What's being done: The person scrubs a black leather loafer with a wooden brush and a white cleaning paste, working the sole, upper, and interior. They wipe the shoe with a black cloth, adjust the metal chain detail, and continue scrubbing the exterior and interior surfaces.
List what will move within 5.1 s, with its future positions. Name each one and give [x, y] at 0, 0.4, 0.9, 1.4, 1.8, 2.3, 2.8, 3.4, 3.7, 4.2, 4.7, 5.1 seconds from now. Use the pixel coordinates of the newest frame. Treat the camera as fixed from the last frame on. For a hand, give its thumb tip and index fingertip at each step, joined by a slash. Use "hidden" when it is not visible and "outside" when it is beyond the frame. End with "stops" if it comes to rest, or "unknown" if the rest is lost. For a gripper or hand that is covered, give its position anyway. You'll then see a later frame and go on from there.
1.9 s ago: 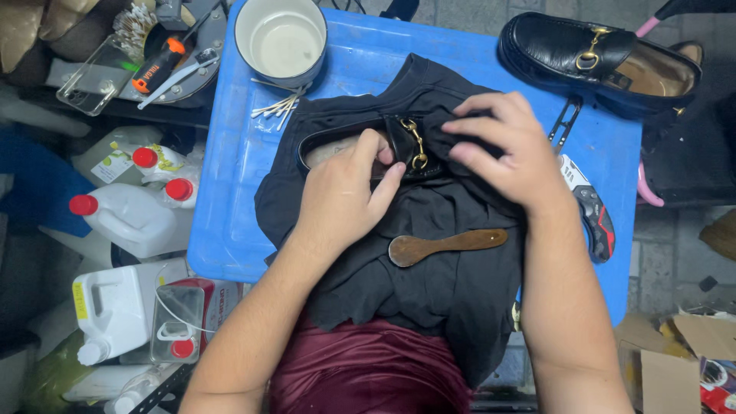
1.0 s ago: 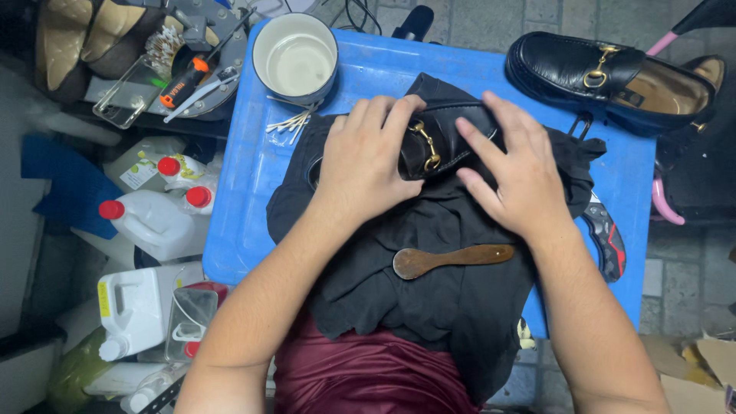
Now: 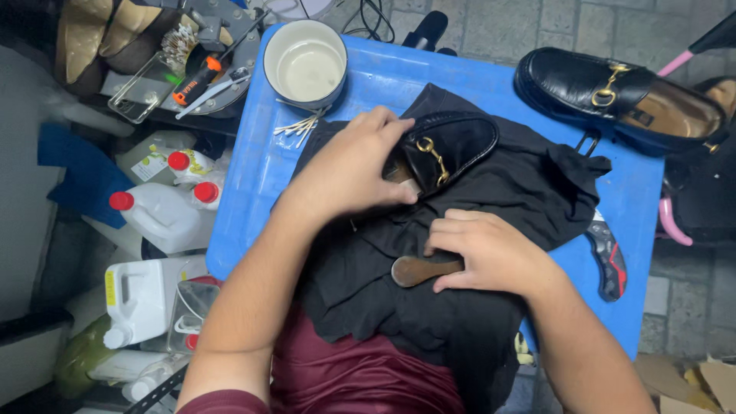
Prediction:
black leather loafer with gold buckle: [421, 161] [409, 165] [407, 165] [394, 172] [417, 198] [400, 205] [380, 208] [365, 179] [359, 182] [364, 183] stops
wooden shoe brush: [443, 268] [487, 215] [519, 167] [530, 149] [533, 166] [507, 165] [512, 143] [333, 75] [334, 76] [327, 76] [342, 76] [342, 72]
left hand: [406, 201]/[409, 123] [387, 164]/[403, 120] [369, 178]/[382, 125] [366, 209]/[364, 151] [367, 193]/[382, 193] [347, 172]/[369, 186] [356, 270]/[333, 240] [331, 213]/[310, 200] [327, 213]/[311, 198] [326, 220]/[314, 198] [306, 219]/[313, 199] [294, 189]/[303, 172]
right hand: [438, 289]/[441, 257] [495, 215]/[473, 212] [532, 181]/[515, 155] [524, 175]/[522, 146] [527, 169]/[525, 153] [488, 171]/[501, 161] [489, 149]/[501, 141] [363, 89]/[355, 62] [371, 88]/[360, 65] [369, 85]/[353, 70] [371, 89]/[364, 65] [374, 88]/[369, 61]

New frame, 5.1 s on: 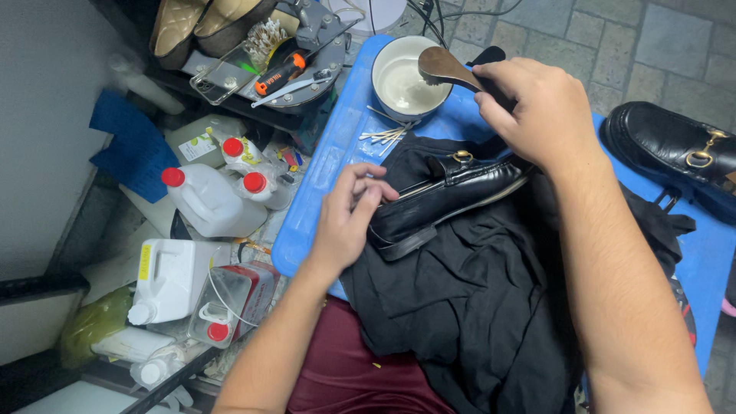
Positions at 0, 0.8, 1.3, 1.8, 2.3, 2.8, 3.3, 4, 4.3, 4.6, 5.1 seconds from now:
black leather loafer with gold buckle: [449, 198] [445, 190] [445, 188] [447, 188] [447, 182] [452, 180] [459, 175] [455, 173] [454, 175] [455, 171] [458, 169]
wooden shoe brush: [465, 77] [533, 198] [545, 204] [569, 157] [565, 163] [525, 175] [456, 217] [492, 205] [520, 185] [524, 184] [495, 205]
left hand: [376, 187]/[382, 171] [440, 160]/[449, 145] [431, 157]/[438, 147] [438, 159]/[444, 147] [437, 154]/[448, 139] [435, 152]/[448, 136] [445, 157]/[446, 140] [445, 155]/[441, 137] [451, 151]/[438, 137] stops
right hand: [480, 99]/[480, 72] [542, 216]/[552, 193] [552, 220]/[561, 200] [575, 181]/[582, 163] [567, 189]/[582, 168] [525, 200]/[539, 181] [483, 232]/[488, 209] [507, 219]/[513, 201] [517, 203]/[529, 186] [523, 206]/[533, 192] [508, 215]/[515, 199]

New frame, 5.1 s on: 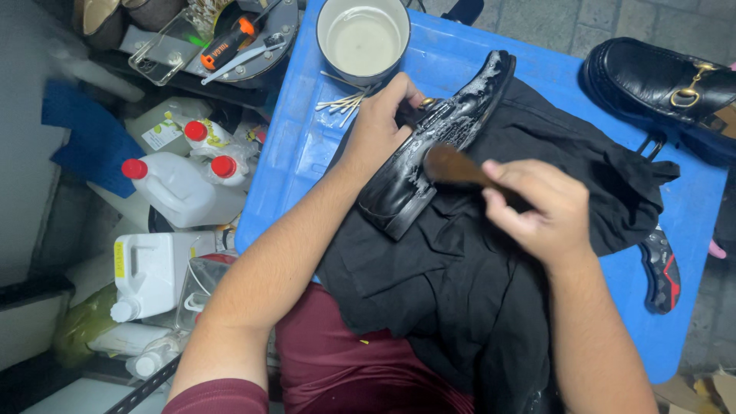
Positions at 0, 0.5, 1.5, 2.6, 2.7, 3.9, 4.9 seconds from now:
black leather loafer with gold buckle: [437, 138] [437, 138] [482, 135] [474, 157] [461, 173] [467, 161] [466, 161]
wooden shoe brush: [477, 175] [470, 171] [637, 163] [573, 36] [530, 29] [563, 112] [557, 161]
left hand: [426, 117]/[412, 101] [413, 123]/[426, 91] [443, 151]/[373, 111] [429, 111]/[445, 137] [430, 124]/[440, 143] [444, 137]/[460, 135] [438, 133]/[459, 140]
right hand: [492, 185]/[497, 167] [485, 182]/[493, 163] [591, 191]/[596, 172] [554, 85]/[561, 59] [531, 66]/[552, 38] [573, 147]/[571, 116] [563, 185]/[576, 164]

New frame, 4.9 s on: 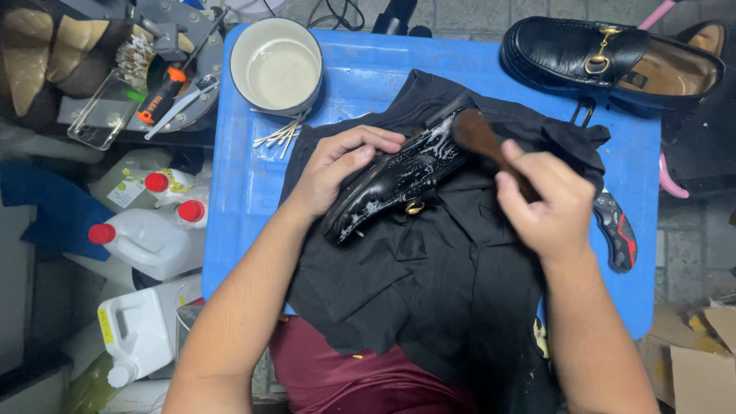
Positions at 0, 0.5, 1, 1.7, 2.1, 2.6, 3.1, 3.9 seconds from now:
black leather loafer with gold buckle: [405, 173] [405, 171] [403, 175] [417, 164] [413, 157] [409, 149] [419, 160] [404, 135]
wooden shoe brush: [495, 152] [513, 145] [472, 148] [522, 130] [506, 124] [491, 115] [474, 152] [411, 214]
left hand: [371, 153]/[395, 152] [373, 154]/[393, 148] [380, 152]/[392, 147] [395, 167]/[398, 139] [395, 159]/[399, 128] [389, 162]/[389, 125] [385, 266]/[407, 142] [354, 243]/[386, 130]
right hand: [505, 174]/[512, 152] [507, 173]/[514, 158] [488, 163]/[495, 143] [513, 158]/[523, 141] [505, 147]/[511, 123] [493, 136]/[497, 110] [481, 177]/[486, 151] [435, 215]/[432, 195]

